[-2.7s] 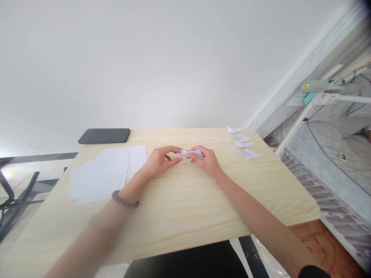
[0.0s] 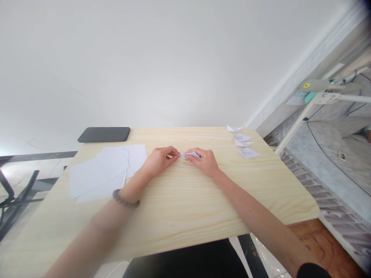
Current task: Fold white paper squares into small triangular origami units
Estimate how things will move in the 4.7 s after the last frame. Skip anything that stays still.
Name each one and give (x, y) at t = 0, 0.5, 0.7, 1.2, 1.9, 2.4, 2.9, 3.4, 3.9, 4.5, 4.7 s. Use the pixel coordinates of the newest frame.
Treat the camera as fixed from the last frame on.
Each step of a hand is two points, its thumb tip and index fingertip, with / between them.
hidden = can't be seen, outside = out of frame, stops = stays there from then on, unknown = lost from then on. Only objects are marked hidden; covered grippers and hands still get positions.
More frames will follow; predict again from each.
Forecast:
folded white paper piece: (188, 155) (188, 155) (188, 155) (187, 156) (185, 149) (184, 147) (185, 150) (183, 149) (183, 149) (183, 150) (184, 155)
left hand: (180, 156)/(179, 157) (180, 155)/(180, 154) (180, 156)/(182, 157) (180, 158)/(181, 159) (176, 152)/(177, 153) (177, 151)/(176, 154) (178, 155)/(179, 156) (176, 154)/(174, 162) (176, 154)/(176, 162) (178, 155)/(176, 162) (180, 161)/(181, 143)
right hand: (187, 156)/(185, 155) (188, 156)/(186, 154) (188, 156)/(185, 155) (188, 158)/(184, 156) (190, 154)/(188, 148) (195, 148)/(190, 152) (193, 149)/(190, 153) (192, 151)/(190, 159) (192, 151)/(190, 160) (191, 150)/(192, 160) (190, 151)/(193, 159)

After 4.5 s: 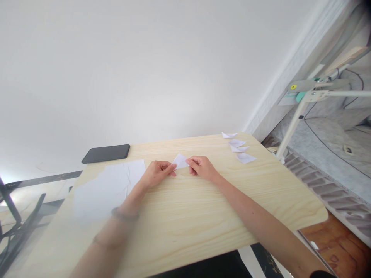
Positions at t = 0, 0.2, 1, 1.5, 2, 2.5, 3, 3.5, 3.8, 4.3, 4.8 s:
folded white paper piece: (180, 161) (182, 167) (182, 163) (182, 161) (184, 167) (180, 174) (178, 172) (177, 173) (178, 172) (177, 174) (178, 165)
left hand: (176, 167)/(176, 174) (179, 172)/(179, 155) (181, 173)/(179, 159) (182, 174)/(179, 156) (177, 165)/(179, 161) (179, 162)/(182, 172) (177, 162)/(180, 168) (177, 164)/(179, 164) (176, 163)/(179, 164) (177, 164)/(179, 165) (181, 170)/(182, 169)
right hand: (188, 161)/(191, 171) (188, 162)/(191, 170) (186, 168)/(183, 170) (187, 166)/(184, 168) (185, 170)/(188, 173) (181, 171)/(187, 175) (187, 171)/(181, 168) (182, 170)/(184, 171) (182, 172)/(186, 174) (184, 169)/(187, 175) (185, 165)/(188, 169)

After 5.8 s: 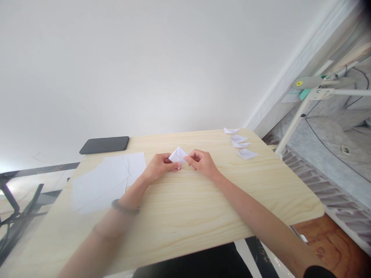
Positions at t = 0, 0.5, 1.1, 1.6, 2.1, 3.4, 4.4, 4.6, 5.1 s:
left hand: (181, 164)/(181, 161) (181, 165)/(181, 163) (177, 156)/(181, 162) (182, 165)/(182, 161) (181, 164)/(181, 161) (178, 166)/(182, 166) (177, 162)/(180, 157) stops
right hand: (187, 159)/(190, 162) (187, 158)/(190, 163) (187, 158)/(190, 162) (187, 157)/(189, 163) (187, 158)/(190, 163) (189, 162)/(186, 159) (189, 158)/(185, 157) stops

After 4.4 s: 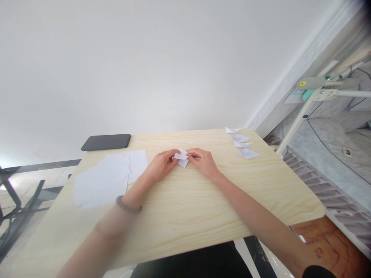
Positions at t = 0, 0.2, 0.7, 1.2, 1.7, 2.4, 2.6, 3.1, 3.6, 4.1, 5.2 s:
right hand: (190, 157)/(186, 155) (190, 157)/(187, 156) (189, 159)/(186, 154) (190, 155)/(189, 157) (190, 157)/(189, 157) (189, 155)/(190, 157) (187, 157)/(190, 157) (186, 158)/(188, 156) (186, 158)/(187, 162) stops

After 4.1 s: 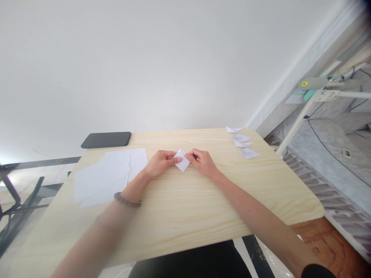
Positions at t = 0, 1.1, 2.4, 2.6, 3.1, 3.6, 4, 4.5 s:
folded white paper piece: (182, 161) (181, 161) (180, 166) (183, 162) (181, 162) (182, 159) (181, 154) (184, 153)
left hand: (182, 160)/(186, 158) (182, 161)/(183, 159) (181, 156)/(182, 163) (183, 159)/(184, 158) (180, 155)/(180, 161) (182, 154)/(184, 157) (183, 158)/(182, 153) (182, 160)/(180, 152)
right hand: (187, 156)/(188, 161) (186, 158)/(188, 164) (185, 160)/(189, 167) (187, 157)/(189, 163) (188, 158)/(192, 165) (189, 156)/(194, 165) (190, 156)/(192, 163) (189, 157)/(187, 145)

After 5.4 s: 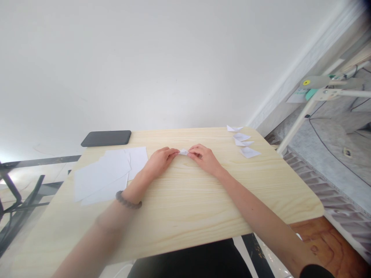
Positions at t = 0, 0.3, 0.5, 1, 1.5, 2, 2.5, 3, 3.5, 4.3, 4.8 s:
left hand: (178, 155)/(181, 154) (178, 154)/(179, 153) (179, 156)/(178, 154) (181, 158)/(180, 157) (182, 154)/(179, 152) (183, 156)/(182, 155) (182, 154)/(181, 155) (184, 160)/(184, 159) (183, 161)/(184, 164) stops
right hand: (190, 155)/(187, 155) (190, 155)/(186, 154) (189, 155)/(187, 155) (189, 156)/(187, 156) (189, 153)/(191, 153) (188, 157)/(186, 154) (188, 156)/(187, 160) (189, 155)/(189, 159) (188, 157)/(188, 161) (188, 160)/(189, 163) (188, 160)/(190, 164)

